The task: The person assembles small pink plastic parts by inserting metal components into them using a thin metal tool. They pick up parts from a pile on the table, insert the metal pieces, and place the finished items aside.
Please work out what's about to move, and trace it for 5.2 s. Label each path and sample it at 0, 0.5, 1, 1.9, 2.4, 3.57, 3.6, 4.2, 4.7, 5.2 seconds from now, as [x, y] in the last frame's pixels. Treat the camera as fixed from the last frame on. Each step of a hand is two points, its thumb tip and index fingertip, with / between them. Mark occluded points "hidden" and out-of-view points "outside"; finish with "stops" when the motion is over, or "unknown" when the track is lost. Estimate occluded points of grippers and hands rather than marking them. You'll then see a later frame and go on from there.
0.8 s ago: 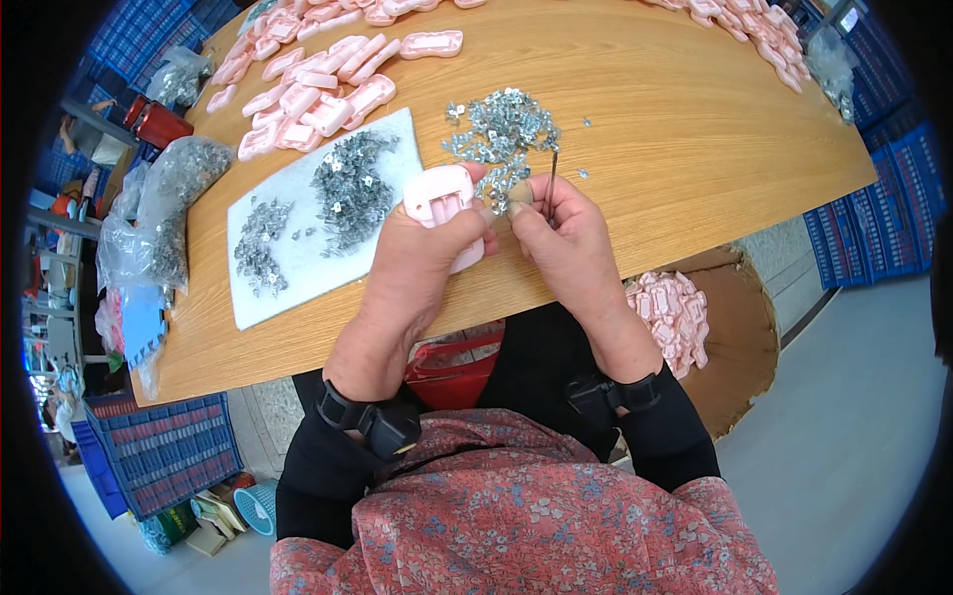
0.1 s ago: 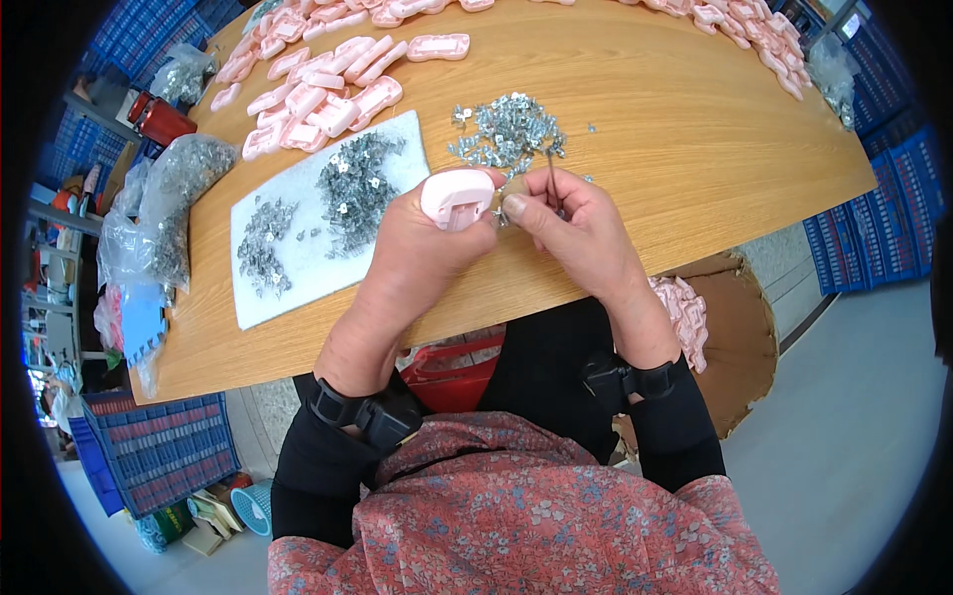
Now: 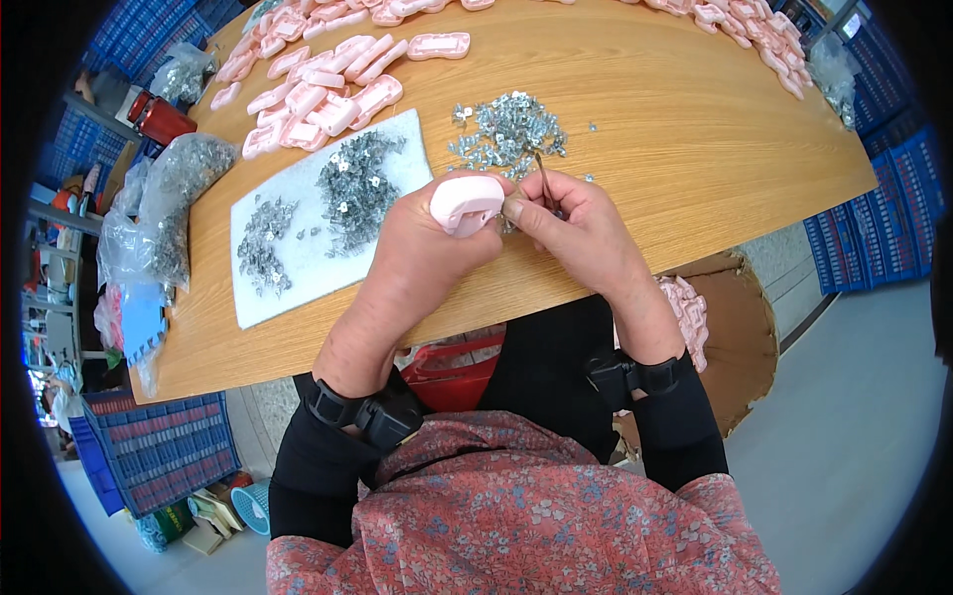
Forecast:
pink plastic battery housing: [468, 205] [470, 203] [462, 200] [451, 203] [459, 196] [428, 223] [427, 226] [404, 262] [396, 257] [359, 236]
thin metal tool: [545, 184] [564, 175] [567, 179] [557, 187] [563, 186] [564, 207] [557, 212] [507, 251] [480, 224] [460, 261]
small metal contact plate: hidden hidden hidden [507, 202] hidden hidden hidden [449, 252] [434, 243] [424, 302]
left hand: [499, 225]/[501, 189] [498, 218]/[501, 185] [490, 219]/[500, 188] [491, 200]/[487, 171] [495, 208]/[489, 163] [467, 218]/[466, 186] [467, 221]/[467, 188] [429, 257]/[446, 220] [420, 252]/[431, 216] [306, 205]/[375, 174]
right hand: [510, 204]/[516, 214] [519, 191]/[521, 190] [521, 196]/[519, 195] [511, 207]/[510, 198] [522, 212]/[524, 202] [511, 223]/[519, 212] [509, 225]/[517, 212] [468, 260]/[473, 239] [439, 249]/[439, 247] [425, 299]/[426, 289]

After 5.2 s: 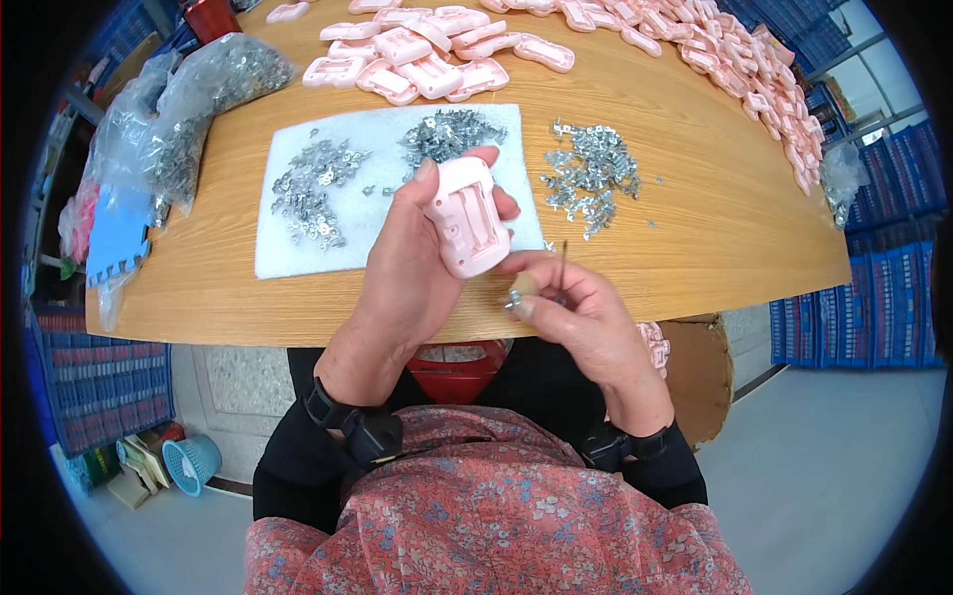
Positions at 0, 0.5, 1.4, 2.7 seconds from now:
pink plastic battery housing: [468, 217] [482, 305] [489, 295] [460, 281]
thin metal tool: [561, 271] [545, 269] [517, 267] [586, 269]
small metal contact plate: [512, 300] [519, 336] [495, 266] hidden
left hand: [423, 163]/[496, 159] [507, 262]/[529, 275] [482, 251]/[519, 253] [464, 254]/[496, 239]
right hand: [518, 298]/[516, 289] [535, 337]/[534, 323] [519, 275]/[528, 261] [532, 277]/[530, 257]

